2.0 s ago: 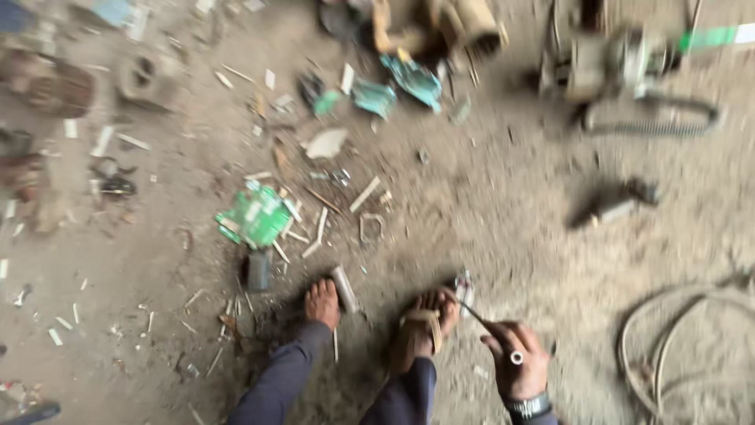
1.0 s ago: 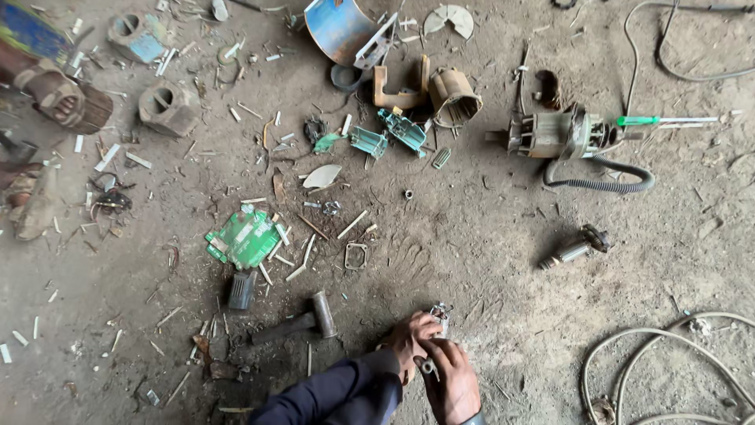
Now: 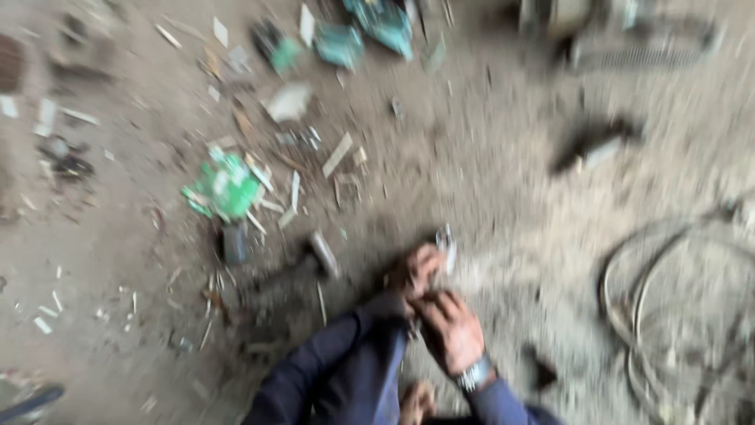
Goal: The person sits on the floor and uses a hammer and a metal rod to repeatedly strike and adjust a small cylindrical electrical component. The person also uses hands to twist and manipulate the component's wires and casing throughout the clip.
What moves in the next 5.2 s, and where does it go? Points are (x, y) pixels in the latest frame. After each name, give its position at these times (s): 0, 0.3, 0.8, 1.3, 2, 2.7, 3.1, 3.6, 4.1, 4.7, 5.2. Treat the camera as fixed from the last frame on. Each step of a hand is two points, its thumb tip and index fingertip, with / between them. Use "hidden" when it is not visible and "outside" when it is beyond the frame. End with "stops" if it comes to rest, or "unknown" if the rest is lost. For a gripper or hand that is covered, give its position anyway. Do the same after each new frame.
short-handled steel hammer: (309, 261) (309, 261) (309, 261) (309, 261) (309, 261) (303, 268) outside (357, 326) (346, 296) (344, 285) (344, 281)
long metal rod: (419, 312) (410, 306) (410, 293) (435, 266) (452, 254) (446, 281) (433, 290) (464, 292) (489, 269) (535, 236) (557, 249)
cylindrical metal component with copper windings: (445, 250) (449, 245) (444, 240) (442, 235) (441, 231) (449, 257) stops
left hand: (446, 280)/(448, 258) (439, 267)/(442, 257) (435, 259)/(439, 248) (443, 248)/(444, 244) (434, 243)/(441, 233) (312, 279)/(298, 260) outside/(335, 418) (356, 344)/(348, 328) (354, 306)/(346, 303) (353, 294)/(344, 296) (349, 290)/(342, 287)
right hand: (420, 322)/(411, 297) (406, 326)/(396, 298) (398, 308)/(394, 282) (425, 266)/(424, 250) (441, 236)/(445, 228) (455, 279)/(439, 267) (440, 305)/(434, 288) (460, 303)/(456, 296) (493, 265)/(486, 265) (583, 219)/(576, 210) (618, 234)/(603, 234)

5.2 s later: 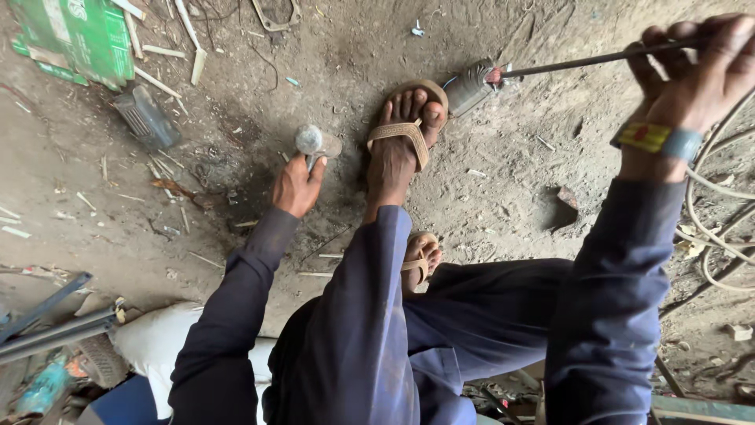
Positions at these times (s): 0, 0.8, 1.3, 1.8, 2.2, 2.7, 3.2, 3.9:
short-handled steel hammer: (314, 150) (288, 141) (299, 138) stops
long metal rod: (613, 57) (641, 99) (635, 115) (632, 125) (627, 129) (601, 109) (603, 70) (603, 70)
cylindrical metal component with copper windings: (472, 87) (472, 87) (472, 87) (480, 61) (486, 40) (477, 50) (485, 39) (488, 77)
left hand: (323, 160)/(315, 155) (300, 154)/(274, 140) (409, 119)/(396, 88) unknown
right hand: (748, 27)/(714, 26) (750, 142)/(709, 105) (735, 163)/(699, 128) (705, 159)/(683, 115) (701, 164)/(686, 121) (628, 67)/(617, 49) (474, 61)/(499, 17) (471, 101)/(502, 66)

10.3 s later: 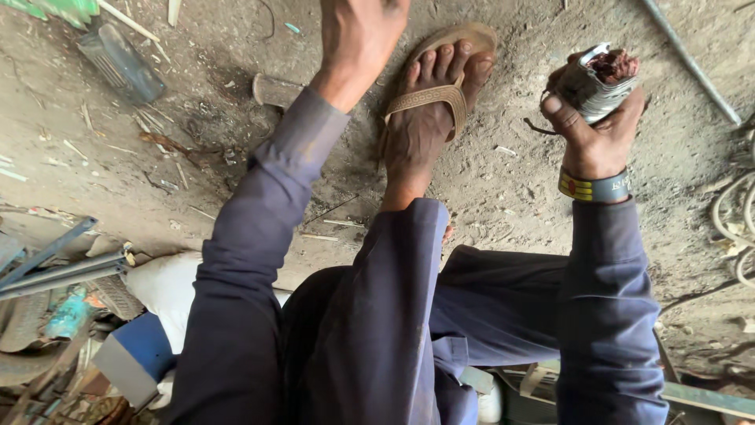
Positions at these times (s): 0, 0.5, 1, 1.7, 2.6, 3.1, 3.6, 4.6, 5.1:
cylindrical metal component with copper windings: (596, 84) (576, 78) (563, 103) (561, 96) (538, 97) (534, 101) (541, 108) (521, 120) (523, 124)
right hand: (549, 100)/(583, 67) (538, 98)/(570, 64) (514, 119)/(552, 78) (541, 76)/(583, 63) (535, 77)/(562, 60) (536, 79)/(554, 61) (539, 80)/(546, 66) (529, 98)/(539, 87) (517, 102)/(538, 90)

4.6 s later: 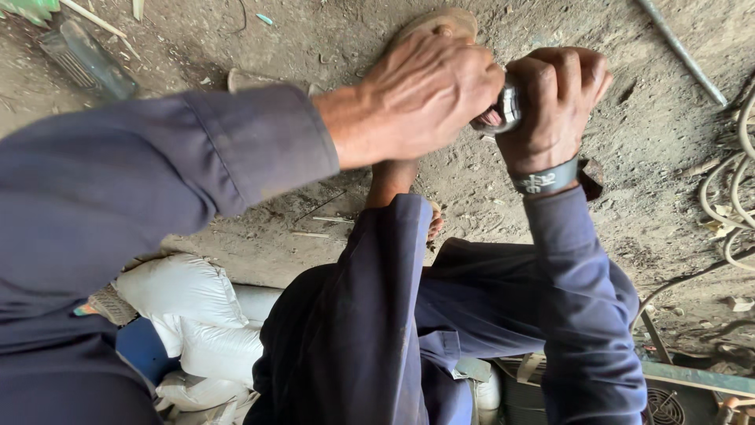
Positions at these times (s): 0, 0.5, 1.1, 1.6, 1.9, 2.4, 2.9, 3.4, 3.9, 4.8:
cylindrical metal component with copper windings: (500, 107) (503, 111) (515, 106) (540, 34) (557, 33) (556, 68) (484, 106) (515, 98) (509, 81) (524, 70)
left hand: (470, 82)/(464, 83) (478, 83)/(466, 82) (497, 77)/(475, 72) unknown
right hand: (508, 84)/(518, 71) (497, 88)/(517, 74) (502, 82)/(528, 70) (512, 51)/outside (540, 51)/outside (512, 96)/(562, 42) (463, 117)/(481, 91) (493, 108)/(520, 78) (508, 86)/(537, 56) (528, 68)/(554, 49)

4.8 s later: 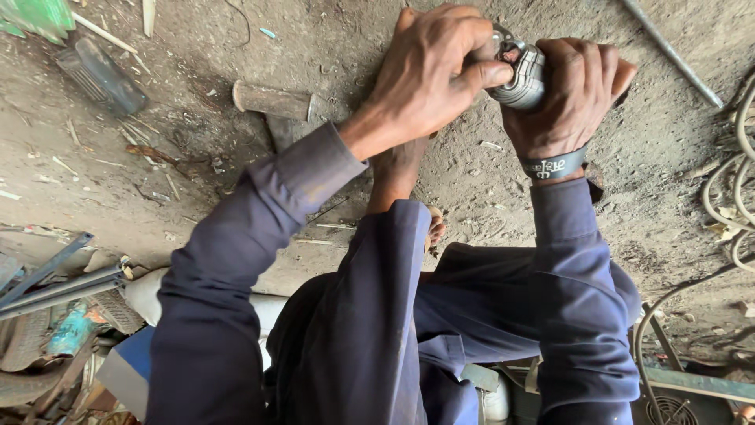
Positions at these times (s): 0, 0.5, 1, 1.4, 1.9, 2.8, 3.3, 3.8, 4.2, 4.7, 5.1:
cylindrical metal component with copper windings: (517, 73) (538, 68) (551, 64) (544, 103) (563, 129) (570, 134) (562, 107) (546, 99) (527, 99) (540, 92) (528, 109)
left hand: (502, 70)/(471, 61) (507, 63)/(516, 40) (518, 51)/(502, 57) (539, 70)/(537, 59) (540, 106)/(568, 87) (546, 156)/(573, 127) (540, 136)/(546, 111) (512, 120)/(510, 106) (509, 113)/(492, 118) (510, 105)/(496, 103) (507, 102)/(491, 80)
right hand: (522, 72)/(546, 52) (542, 56)/(568, 42) (546, 54)/(573, 39) (515, 132)/(526, 83) (520, 156)/(541, 95) (532, 139)/(560, 85) (567, 88)/(587, 74) (563, 77)/(575, 61) (545, 80)/(544, 65) (552, 64)/(566, 61) (539, 78)/(550, 73)

